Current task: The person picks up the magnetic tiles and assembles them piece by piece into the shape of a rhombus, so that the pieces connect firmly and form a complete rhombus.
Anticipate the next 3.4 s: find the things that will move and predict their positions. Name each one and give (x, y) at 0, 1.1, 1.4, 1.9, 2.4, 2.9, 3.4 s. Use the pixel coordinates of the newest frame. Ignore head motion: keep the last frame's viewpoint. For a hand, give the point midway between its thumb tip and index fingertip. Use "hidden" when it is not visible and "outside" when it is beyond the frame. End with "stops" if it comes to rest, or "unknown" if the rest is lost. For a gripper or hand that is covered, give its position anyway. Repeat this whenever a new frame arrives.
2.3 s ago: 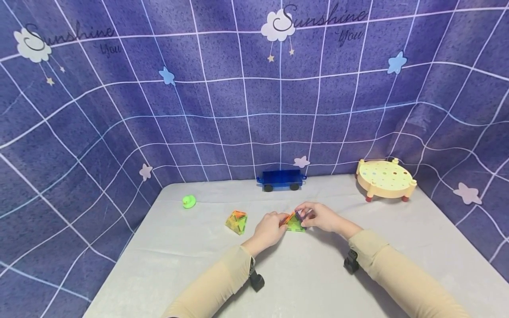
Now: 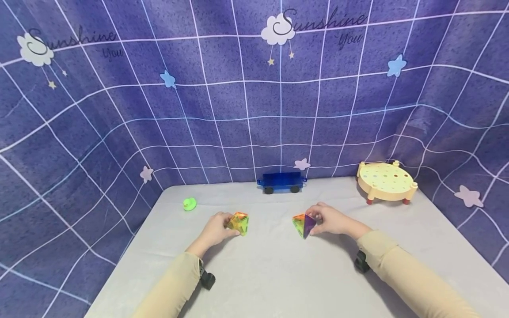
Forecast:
yellow, orange and green magnetic tile pyramid: (239, 223) (274, 224) (280, 224) stops
purple, orange and green magnetic tile pyramid: (304, 224) (301, 223) (300, 223) (299, 222) (294, 222) stops
left hand: (232, 227) (266, 225) (273, 225) stops
right hand: (303, 225) (296, 224) (294, 223) (294, 221) (291, 218) stops

